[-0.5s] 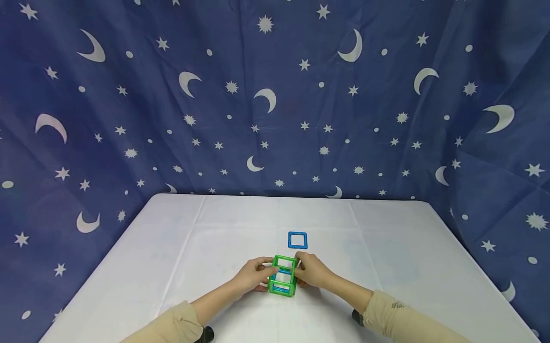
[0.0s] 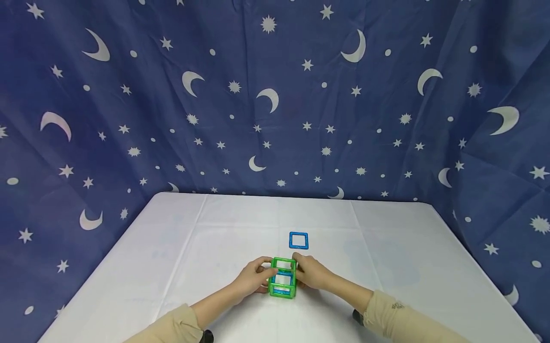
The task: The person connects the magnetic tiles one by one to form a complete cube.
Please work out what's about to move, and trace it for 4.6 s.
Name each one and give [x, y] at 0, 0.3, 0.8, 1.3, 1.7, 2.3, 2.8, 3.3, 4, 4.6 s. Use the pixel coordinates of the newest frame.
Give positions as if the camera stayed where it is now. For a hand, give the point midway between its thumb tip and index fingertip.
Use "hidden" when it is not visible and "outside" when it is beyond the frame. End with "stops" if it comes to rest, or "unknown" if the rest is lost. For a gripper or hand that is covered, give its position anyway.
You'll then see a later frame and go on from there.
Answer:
right hand: [291, 271] [290, 271] [284, 262] [281, 261] [282, 254] [298, 237] stops

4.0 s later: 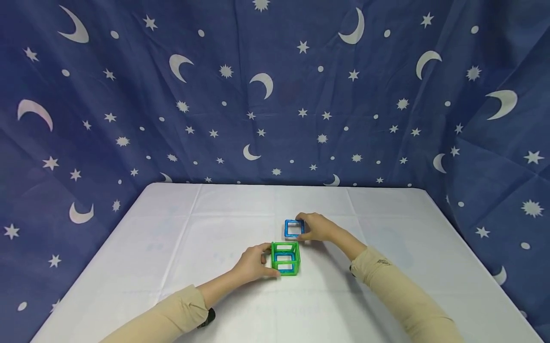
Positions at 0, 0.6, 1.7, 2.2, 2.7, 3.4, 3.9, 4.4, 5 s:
blue square magnetic tile: [294, 229] [292, 228] [286, 251] stops
left hand: [277, 260] [277, 261] [278, 260] [278, 243] [275, 248] [279, 249] [276, 251] [276, 251] [275, 240]
right hand: [296, 230] [294, 230] [287, 252] [287, 251] [294, 247] [299, 249] [295, 252] stops

